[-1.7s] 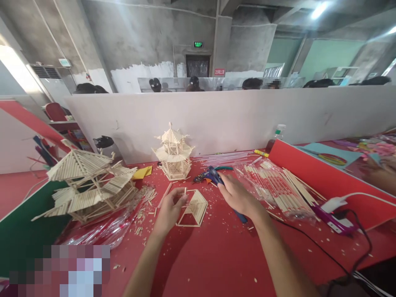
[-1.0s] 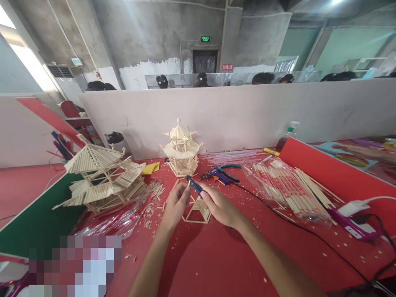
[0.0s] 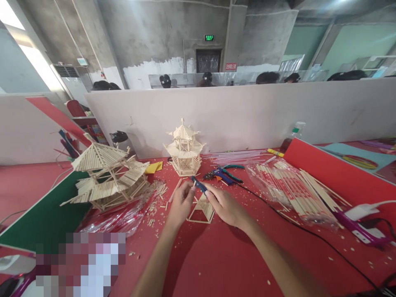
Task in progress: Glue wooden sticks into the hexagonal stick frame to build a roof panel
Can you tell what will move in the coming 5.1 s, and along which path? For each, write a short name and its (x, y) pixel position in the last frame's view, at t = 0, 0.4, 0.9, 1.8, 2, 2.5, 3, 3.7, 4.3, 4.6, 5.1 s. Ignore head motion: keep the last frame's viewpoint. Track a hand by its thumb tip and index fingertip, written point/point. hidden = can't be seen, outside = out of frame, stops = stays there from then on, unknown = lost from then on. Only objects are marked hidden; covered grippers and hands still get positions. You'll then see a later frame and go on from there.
blue-handled cutting pliers: (203, 189) (228, 197) (231, 193) (243, 202) stops
short wooden stick: (194, 185) (216, 182) (213, 181) (197, 198) (201, 199) (200, 202) (203, 202) (199, 203) (199, 204) (200, 201) (200, 200)
left hand: (197, 186)/(198, 191) (219, 182)/(217, 187) (215, 182)/(216, 183) (195, 193)/(192, 197) (198, 193)/(197, 197) (193, 198)/(197, 201) (193, 221)/(194, 206) (190, 204)/(194, 207) (192, 204)/(196, 207) stops
right hand: (206, 191)/(197, 182) (228, 188)/(220, 182) (231, 186)/(225, 188) (204, 207)/(202, 198) (201, 202)/(199, 204) (204, 204)/(202, 206) (210, 201)/(207, 203) (207, 204)/(203, 207) (207, 204)/(203, 207) (208, 199)/(202, 196) (209, 199)/(202, 195)

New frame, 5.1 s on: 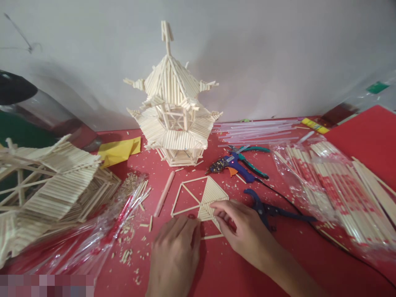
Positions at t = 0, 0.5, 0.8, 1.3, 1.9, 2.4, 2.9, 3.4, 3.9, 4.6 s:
pink pen: (165, 194) (165, 194) (165, 194) (165, 194) (165, 194) (161, 199) (157, 204) (162, 182) hidden hidden
left hand: (193, 224)/(199, 231) (192, 226)/(199, 229) (192, 226)/(198, 233) (192, 223)/(198, 231) (195, 223)/(198, 234) (189, 223)/(197, 226) (190, 223)/(197, 230) (191, 223)/(196, 232) (192, 225)/(198, 231) (189, 224)/(197, 222)
right hand: (220, 216)/(210, 211) (220, 216)/(209, 214) (219, 217)/(208, 215) (218, 216)/(209, 213) (224, 212)/(215, 216) (157, 206)/(158, 209) (160, 198)/(154, 201) (186, 191)/(156, 184) (220, 212)/(218, 218) (218, 217)/(218, 227)

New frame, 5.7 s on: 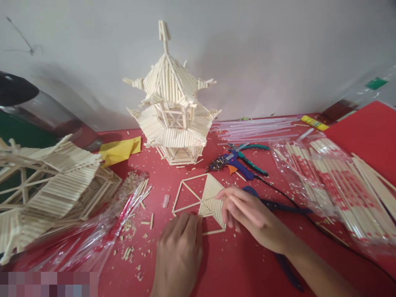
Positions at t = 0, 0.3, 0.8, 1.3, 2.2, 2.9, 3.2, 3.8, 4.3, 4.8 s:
pink pen: (243, 208) (239, 208) (238, 213) (237, 212) (236, 213) (238, 227) (238, 228) (237, 228) (239, 224) (250, 211)
translucent pen cap: (166, 200) (166, 200) (166, 200) (166, 200) (166, 200) (166, 200) (166, 200) (166, 200) (167, 200) (194, 214)
left hand: (196, 222)/(202, 225) (195, 221)/(202, 224) (195, 221)/(202, 223) (196, 221)/(202, 224) (195, 222)/(202, 224) (195, 222)/(201, 229) (194, 223)/(200, 231) (173, 212)/(177, 207) (164, 205)/(166, 201) (187, 221)/(197, 211)
right hand: (228, 205)/(218, 201) (218, 211)/(216, 217) (222, 216)/(222, 219) (222, 217)/(222, 221) (221, 216)/(222, 221) (219, 215)/(211, 217) (219, 213)/(211, 217) (220, 215)/(213, 218) (221, 214)/(214, 213) (229, 217)/(224, 212)

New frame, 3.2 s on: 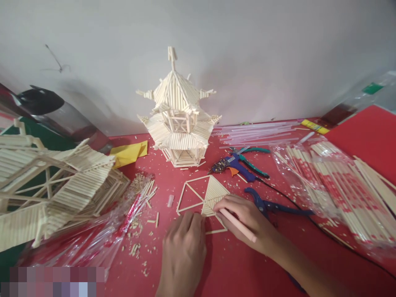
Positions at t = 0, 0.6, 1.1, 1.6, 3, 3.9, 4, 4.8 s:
pink pen: (238, 225) (238, 225) (239, 221) (246, 201) (221, 192) (163, 196) stops
translucent pen cap: (170, 201) (170, 201) (171, 201) (197, 212) (202, 210) (151, 211) stops
left hand: (197, 222)/(203, 230) (177, 210)/(181, 206) (169, 204)/(170, 201) (190, 218)/(200, 209) (199, 222)/(200, 210) (199, 220)/(200, 218) (200, 221)/(200, 219) (199, 215)/(200, 215)
right hand: (221, 212)/(214, 215) (222, 214)/(215, 217) (223, 212)/(216, 212) (230, 214)/(226, 211) (226, 232)/(219, 214) (219, 211)/(215, 213) stops

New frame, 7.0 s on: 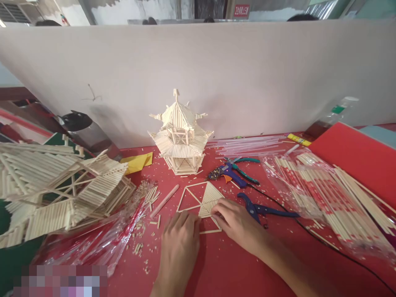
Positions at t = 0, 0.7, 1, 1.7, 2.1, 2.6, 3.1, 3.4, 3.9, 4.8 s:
blue-handled cutting pliers: (257, 212) (257, 212) (257, 212) (257, 212) (257, 212) (254, 220) (236, 206) (248, 191) (251, 189) (233, 222)
short wooden stick: (205, 216) (205, 215) (205, 215) (208, 217) (208, 217) (201, 212) (197, 210) (190, 207) (194, 209) (202, 212)
left hand: (193, 220)/(198, 227) (197, 218)/(199, 227) (195, 217)/(199, 219) (192, 227)/(203, 223) (193, 227)/(201, 230) (194, 220)/(200, 219) (188, 219)/(196, 216) (183, 215)/(190, 213) (186, 216)/(194, 213) (193, 219)/(200, 219)
right hand: (214, 214)/(213, 219) (215, 213)/(213, 220) (216, 213)/(215, 220) (216, 216)/(215, 223) (217, 215)/(217, 219) (254, 234)/(256, 211) (245, 222)/(233, 202) (248, 204)/(241, 184) (247, 206)/(245, 184) (228, 233)/(217, 217)

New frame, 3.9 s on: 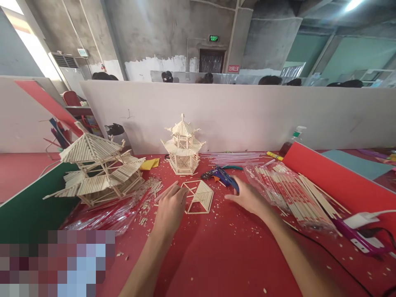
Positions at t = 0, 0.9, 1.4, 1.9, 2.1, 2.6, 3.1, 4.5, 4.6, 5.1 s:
blue-handled cutting pliers: (232, 183) (215, 199) (215, 199) (213, 200) (212, 200) (211, 198) (215, 195) (234, 199) stops
short wooden stick: (189, 190) (194, 191) (195, 191) (195, 192) (195, 192) (196, 193) (194, 194) (198, 200) stops
left hand: (182, 193)/(189, 194) (187, 194)/(192, 198) (187, 196)/(194, 197) (184, 200)/(193, 198) (183, 201)/(193, 198) (185, 200)/(194, 199) (186, 195)/(192, 198) (188, 204)/(193, 206) stops
right hand: (228, 194)/(228, 180) (211, 202)/(205, 197) (209, 202)/(204, 198) unknown

